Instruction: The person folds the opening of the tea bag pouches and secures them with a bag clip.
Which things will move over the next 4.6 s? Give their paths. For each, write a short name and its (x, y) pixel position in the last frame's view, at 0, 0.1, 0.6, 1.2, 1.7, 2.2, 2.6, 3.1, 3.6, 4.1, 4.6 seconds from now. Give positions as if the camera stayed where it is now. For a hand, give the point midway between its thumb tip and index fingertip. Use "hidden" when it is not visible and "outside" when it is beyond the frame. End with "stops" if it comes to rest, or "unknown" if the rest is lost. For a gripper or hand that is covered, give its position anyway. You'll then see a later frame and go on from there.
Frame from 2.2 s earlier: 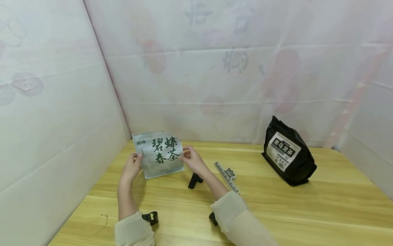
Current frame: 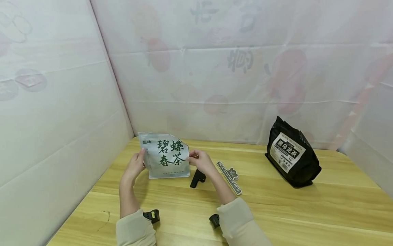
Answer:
silver tea pouch with green characters: (165, 156) (165, 156) (169, 156) (171, 156) (174, 156) (179, 156) (181, 156) (183, 155) stops
left hand: (147, 152) (148, 151) (151, 151) (153, 151) (156, 150) (161, 150) (164, 149) stops
right hand: (193, 159) (192, 159) (196, 159) (199, 159) (201, 158) (206, 157) (208, 157) (211, 157) stops

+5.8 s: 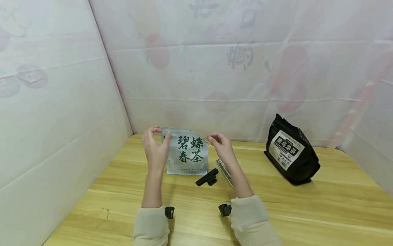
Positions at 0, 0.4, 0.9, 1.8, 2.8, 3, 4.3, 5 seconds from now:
left hand: (171, 132) (187, 129) (203, 126) (201, 133) (199, 135) (200, 135) (200, 138) (199, 138)
right hand: (214, 137) (212, 136) (209, 138) (208, 140) (207, 141) (207, 142) (205, 143) (205, 145)

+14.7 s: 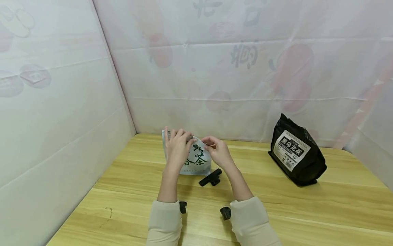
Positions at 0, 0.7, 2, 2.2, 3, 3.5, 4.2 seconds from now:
right hand: (208, 145) (214, 146) (218, 183) (220, 183) (222, 182) (221, 178) (223, 168)

